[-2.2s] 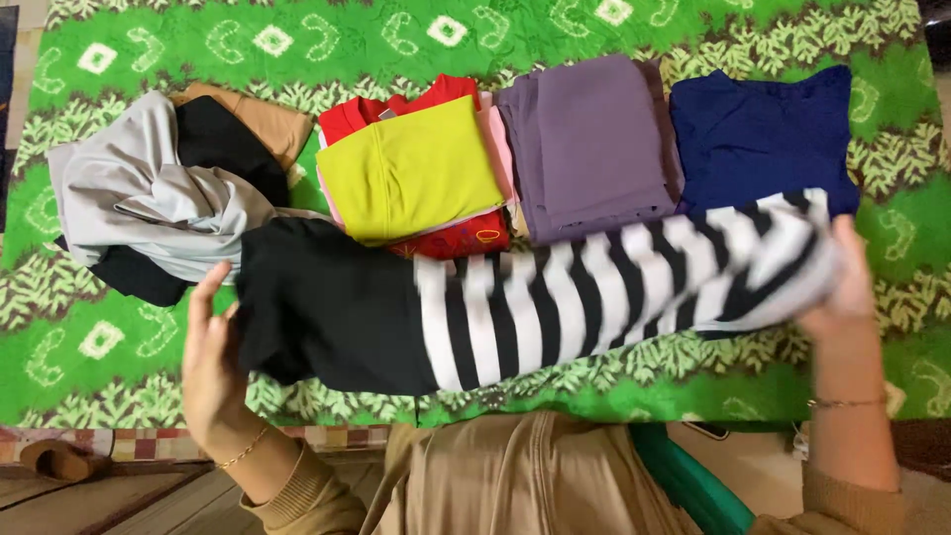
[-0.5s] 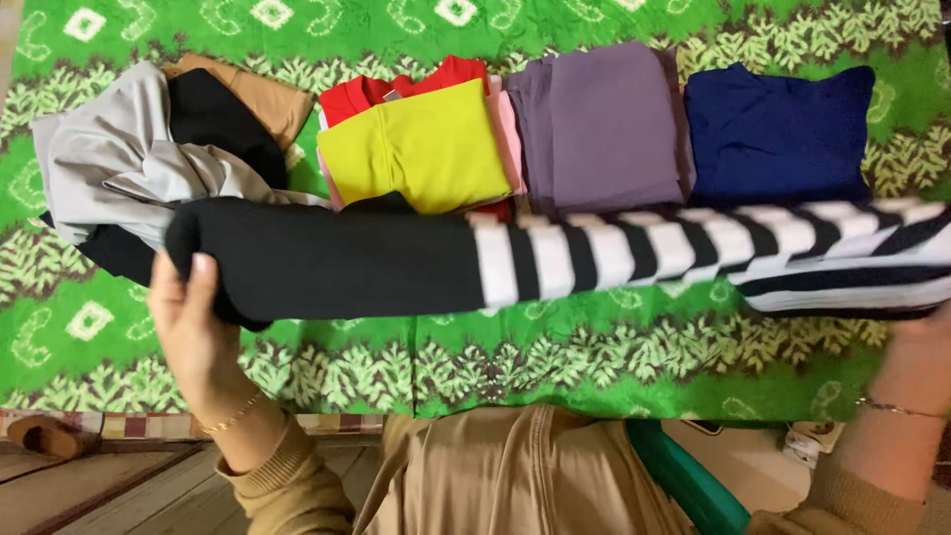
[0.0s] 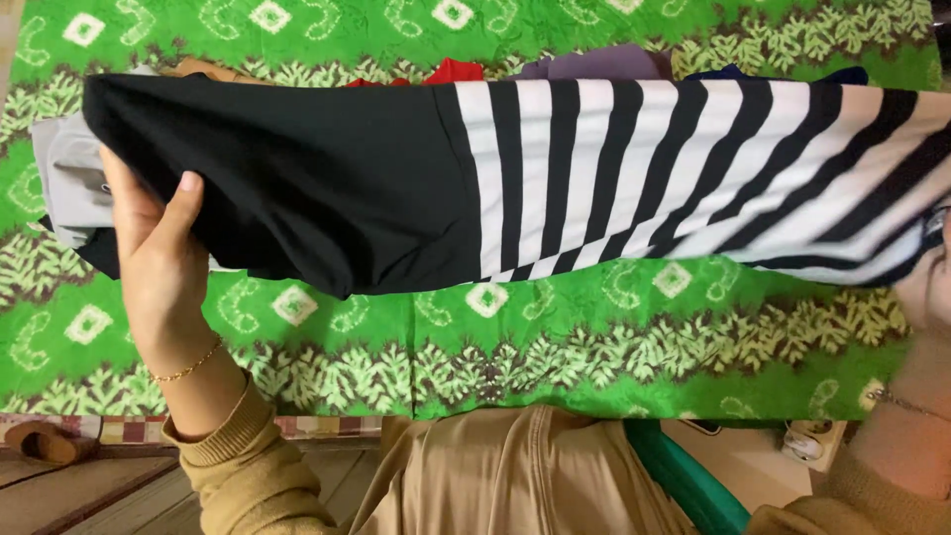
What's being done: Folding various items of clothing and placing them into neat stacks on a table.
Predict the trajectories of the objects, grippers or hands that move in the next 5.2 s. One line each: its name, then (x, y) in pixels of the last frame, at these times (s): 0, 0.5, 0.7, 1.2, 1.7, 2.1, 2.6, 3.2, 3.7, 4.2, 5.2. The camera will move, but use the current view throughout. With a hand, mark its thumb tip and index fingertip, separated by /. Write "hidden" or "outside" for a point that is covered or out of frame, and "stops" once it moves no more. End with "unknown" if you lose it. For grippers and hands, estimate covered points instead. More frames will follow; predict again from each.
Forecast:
black and white striped shirt: (528, 178) (551, 395) (555, 337) (535, 330) (534, 317) (534, 323) (538, 314) (540, 309) (532, 348) (537, 320) (534, 315)
left hand: (194, 183)/(128, 108) (155, 367)/(166, 308) (253, 288)/(244, 235) (385, 455)/(383, 428) (405, 355)/(400, 349) (405, 399)/(382, 320) (409, 372)/(408, 325) (326, 342)/(343, 339) (316, 499)/(323, 460) (330, 316)/(316, 263) (312, 298)/(290, 285)

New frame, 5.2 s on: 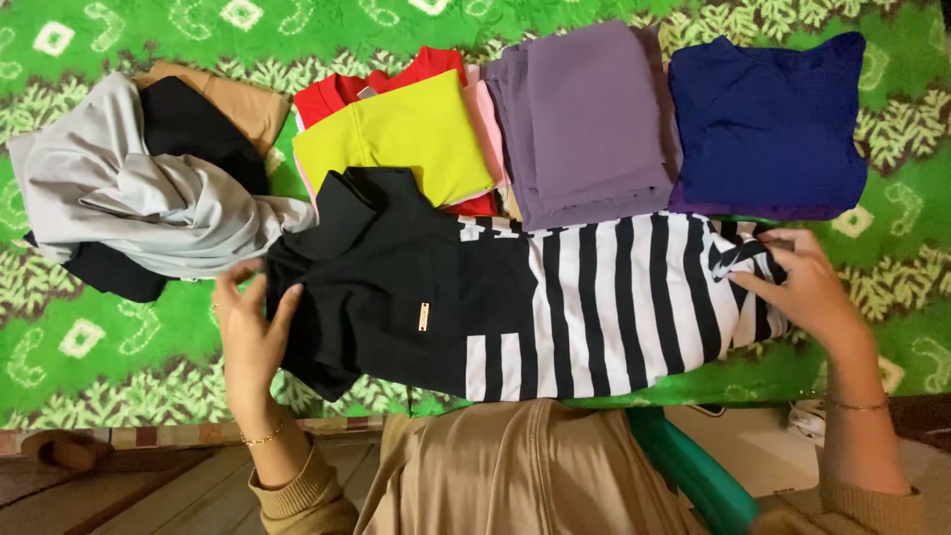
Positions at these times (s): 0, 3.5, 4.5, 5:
black and white striped shirt: (528, 302) (592, 256) (598, 265) (599, 260)
left hand: (300, 294)/(276, 281) (277, 359)/(284, 349) (294, 381)/(293, 342) (361, 293)/(360, 280)
right hand: (736, 283)/(751, 264) (870, 305)/(860, 317) (871, 314)/(875, 300) (516, 316)/(511, 287)

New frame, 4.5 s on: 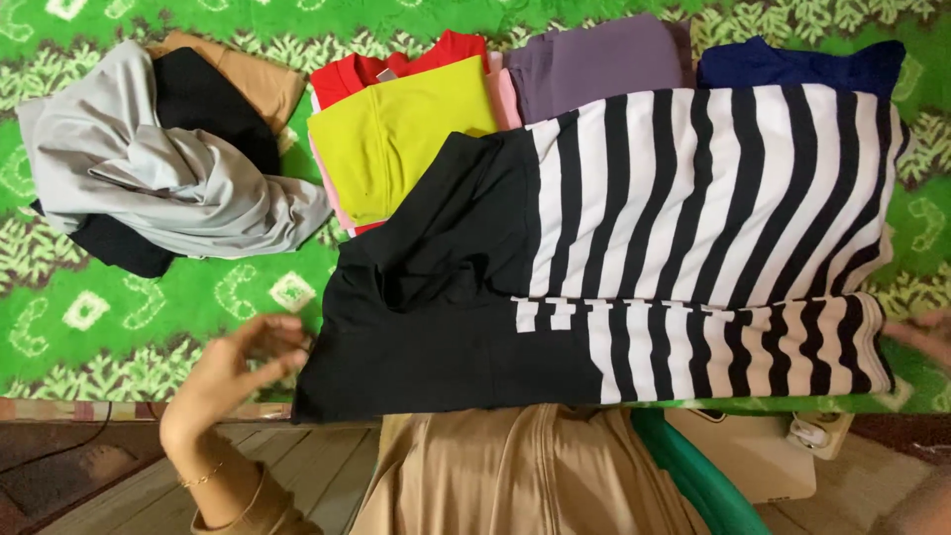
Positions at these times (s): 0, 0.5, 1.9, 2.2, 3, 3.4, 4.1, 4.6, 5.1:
left hand: (300, 368)/(299, 328) (370, 281)/(369, 268) (364, 308)/(361, 313) (407, 337)/(392, 298) (294, 297)/(332, 298) (329, 276)/(328, 269) (307, 333)/(287, 329) (291, 399)/(298, 365) (339, 338)/(342, 310)
right hand: (882, 319)/(886, 304) (526, 309)/(523, 280) (477, 319)/(471, 308) (486, 296)/(485, 294) (499, 327)/(503, 325) (491, 311)/(499, 315) (489, 306)/(492, 309) (489, 306)/(490, 309) (494, 318)/(477, 306)

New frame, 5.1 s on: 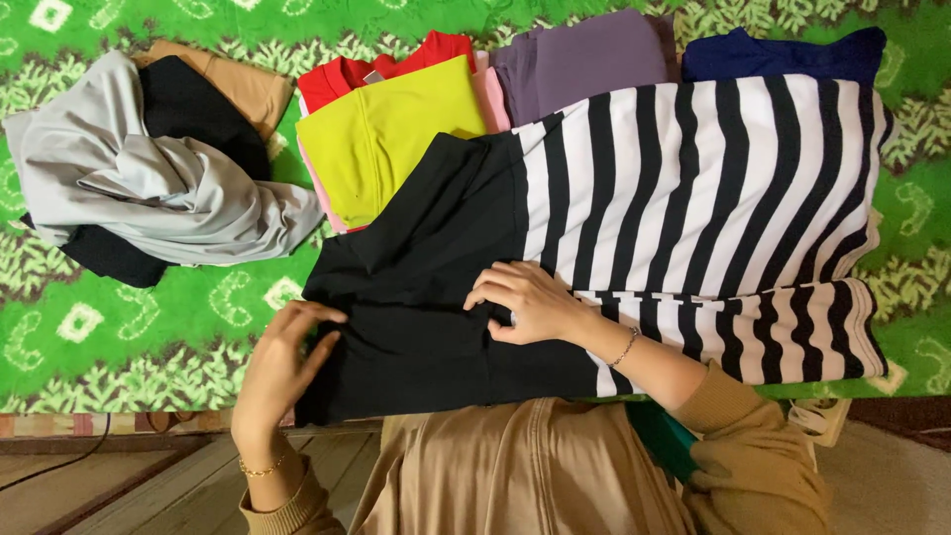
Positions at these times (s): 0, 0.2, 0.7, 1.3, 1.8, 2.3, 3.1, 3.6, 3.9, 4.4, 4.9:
black and white striped shirt: (602, 253) (600, 253) (600, 250) (599, 246) (594, 260) (601, 262) (592, 289) (586, 310) (589, 310) (589, 326) (587, 326)
left hand: (337, 340)/(340, 313) (327, 364)/(302, 338) (313, 359)/(306, 354) (318, 407)/(322, 397) (376, 290)/(346, 246) (388, 261)/(374, 247) (248, 214)/(239, 199) (275, 319)/(277, 300) (273, 305)/(302, 283) (271, 355)/(298, 338) (371, 314)/(318, 274)
right hand: (492, 317)/(474, 306) (489, 314)/(472, 306) (489, 312)/(474, 305) (491, 310)/(477, 301) (614, 211)/(607, 211) (779, 129)/(779, 85) (901, 187)/(913, 183) (925, 256)/(936, 257) (841, 249)/(845, 277) (912, 236)/(888, 231) (850, 279)/(847, 234)

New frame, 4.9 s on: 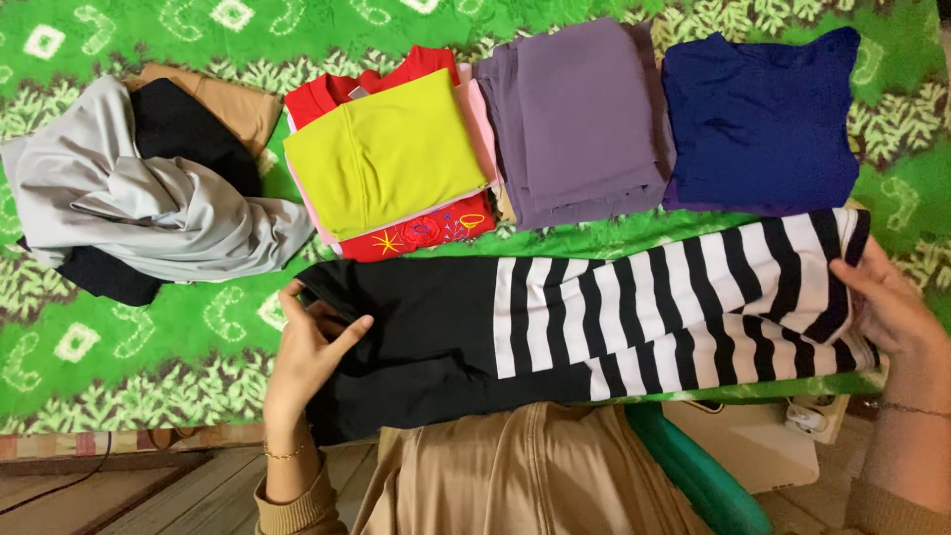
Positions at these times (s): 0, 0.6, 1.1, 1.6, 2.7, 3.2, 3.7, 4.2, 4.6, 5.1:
left hand: (362, 324)/(308, 286) (311, 311)/(294, 275) (283, 317)/(270, 281) (310, 317)/(268, 257) (377, 377)/(367, 334) (350, 382)/(336, 367) (333, 334)/(318, 298) (307, 308)/(305, 285) (320, 285)/(301, 279) (328, 283)/(310, 283)
right hand: (833, 270)/(828, 226) (855, 291)/(835, 293) (895, 255)/(887, 246) (876, 252)/(870, 230) (726, 253)/(756, 242) (455, 366)/(449, 326) (460, 332)/(472, 332) (464, 320)/(463, 289) (458, 325)/(451, 298) (459, 328)/(451, 304)

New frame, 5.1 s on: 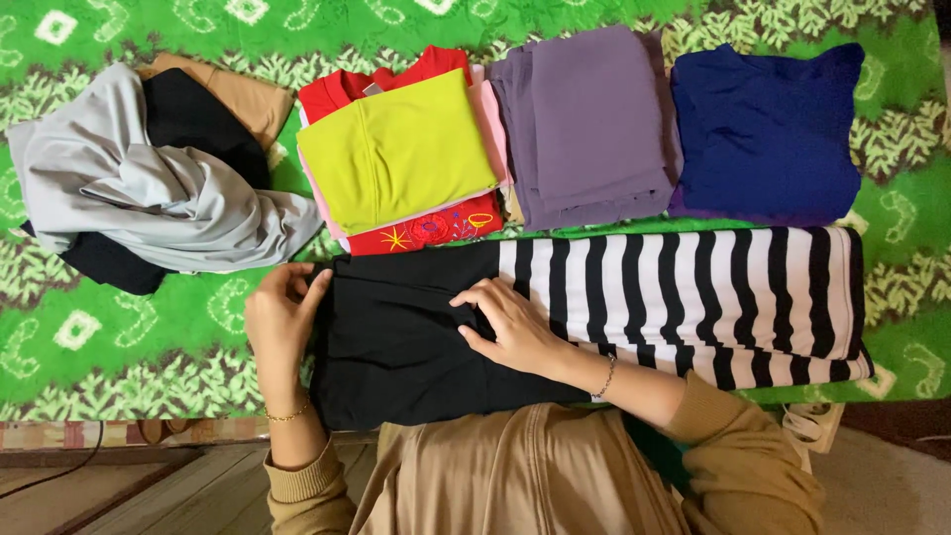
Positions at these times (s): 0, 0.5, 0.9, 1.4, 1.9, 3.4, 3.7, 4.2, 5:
black and white striped shirt: (582, 318) (580, 319) (580, 318) (578, 317) (578, 316) (578, 321) (577, 319) (576, 319) (495, 326)
left hand: (331, 277)/(312, 276) (282, 264)/(258, 250) (282, 271)/(273, 247) (276, 264)/(272, 246) (453, 277)/(463, 266) (506, 255)/(522, 238) (501, 259)/(520, 240) (506, 255)/(517, 240) (523, 308)/(539, 276)
right hand: (462, 326)/(455, 302) (461, 327)/(454, 302) (465, 334)/(457, 313) (465, 331)/(463, 327) (475, 352)/(460, 342) (858, 242)/(849, 232) (865, 247)/(867, 235) (825, 315)/(859, 287) (661, 317)/(637, 247)

